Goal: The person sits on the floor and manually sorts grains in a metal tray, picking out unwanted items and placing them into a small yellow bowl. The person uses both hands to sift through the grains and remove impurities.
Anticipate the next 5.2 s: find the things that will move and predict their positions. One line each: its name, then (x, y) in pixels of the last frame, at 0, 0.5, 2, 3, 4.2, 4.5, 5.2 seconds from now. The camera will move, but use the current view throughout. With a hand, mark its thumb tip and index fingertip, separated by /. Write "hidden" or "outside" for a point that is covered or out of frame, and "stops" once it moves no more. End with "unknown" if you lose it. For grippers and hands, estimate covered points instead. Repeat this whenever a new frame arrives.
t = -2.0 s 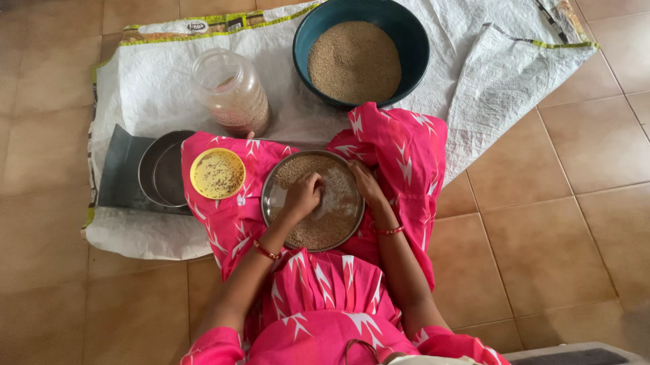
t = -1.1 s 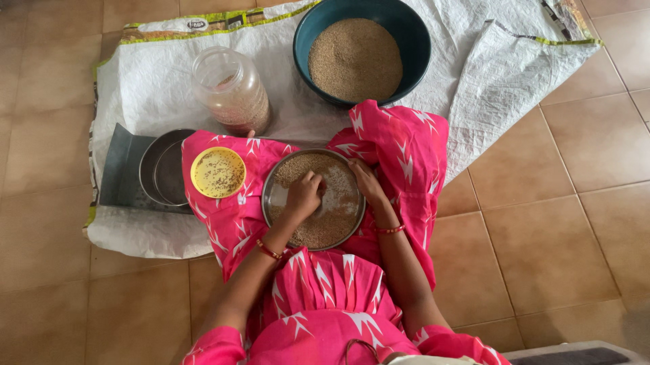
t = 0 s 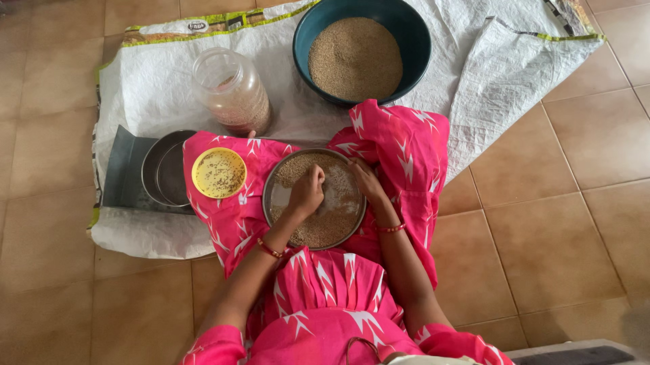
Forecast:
left hand: (320, 179)/(319, 177) (323, 180)/(322, 174) (260, 167)/(257, 165) (332, 202)/(332, 197) (330, 201)/(330, 195) (329, 201)/(330, 192) (333, 198)/(331, 195)

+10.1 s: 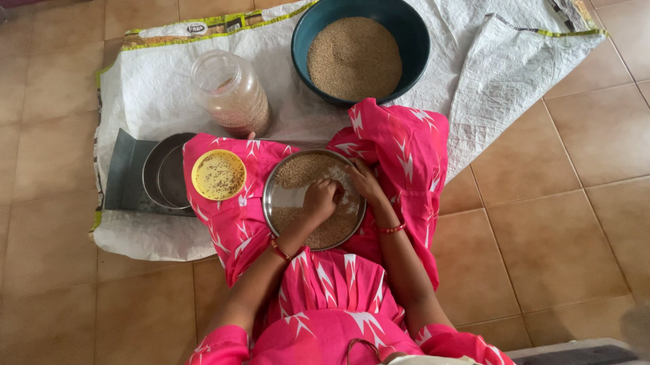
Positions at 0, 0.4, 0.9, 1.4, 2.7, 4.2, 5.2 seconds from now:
left hand: (337, 195)/(336, 189) (334, 193)/(334, 193) (328, 191)/(333, 186) (226, 187)/(222, 179) (351, 232)/(355, 213) (353, 216)/(358, 186) (350, 205)/(344, 200)

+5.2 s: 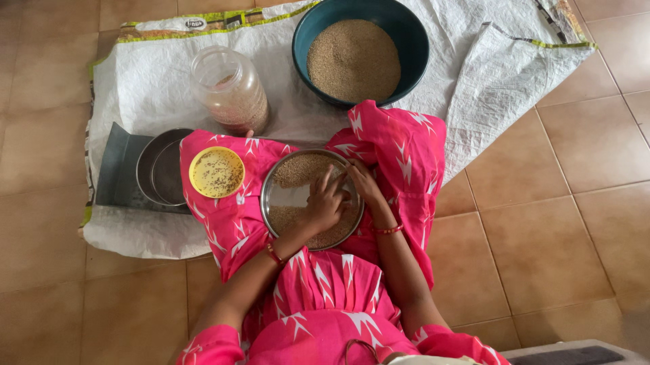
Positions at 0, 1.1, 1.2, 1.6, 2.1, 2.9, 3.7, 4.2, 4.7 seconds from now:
left hand: (349, 205)/(343, 200) (321, 177)/(316, 180) (286, 173)/(282, 174) (236, 181)/(233, 173) (336, 204)/(331, 194) (330, 188)/(326, 183) stops

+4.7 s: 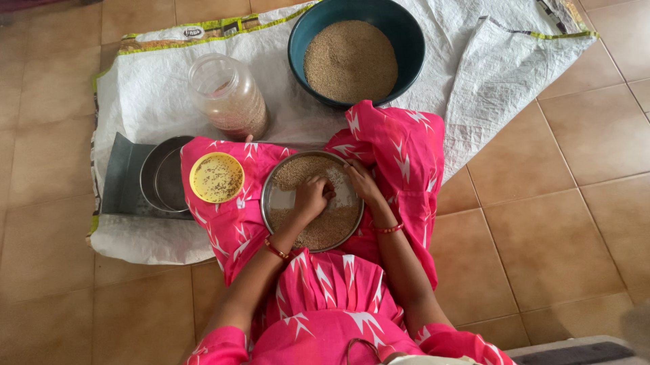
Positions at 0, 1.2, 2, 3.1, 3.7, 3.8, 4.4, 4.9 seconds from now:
left hand: (335, 194)/(329, 190) (288, 173)/(288, 173) (316, 183)/(314, 176) (346, 216)/(343, 192) (337, 204)/(336, 180) (333, 194)/(326, 176) (336, 188)/(330, 185) (334, 186)/(327, 185)

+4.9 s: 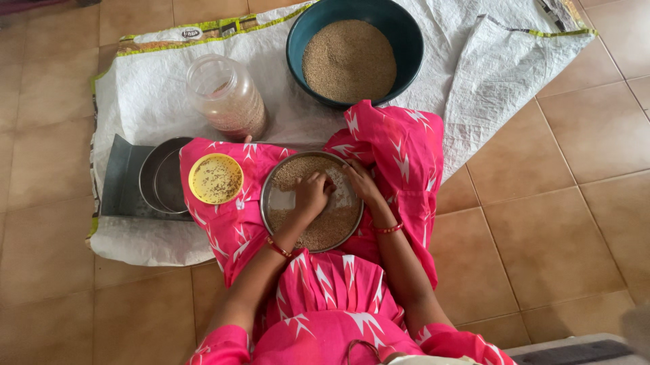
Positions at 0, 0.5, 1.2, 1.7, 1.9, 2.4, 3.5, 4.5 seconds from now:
left hand: (333, 186)/(327, 185) (321, 179)/(318, 180) (328, 189)/(328, 185) (243, 181)/(239, 180) (220, 184)/(215, 181) (313, 193)/(318, 185) (330, 189)/(322, 184) (221, 183)/(216, 182)

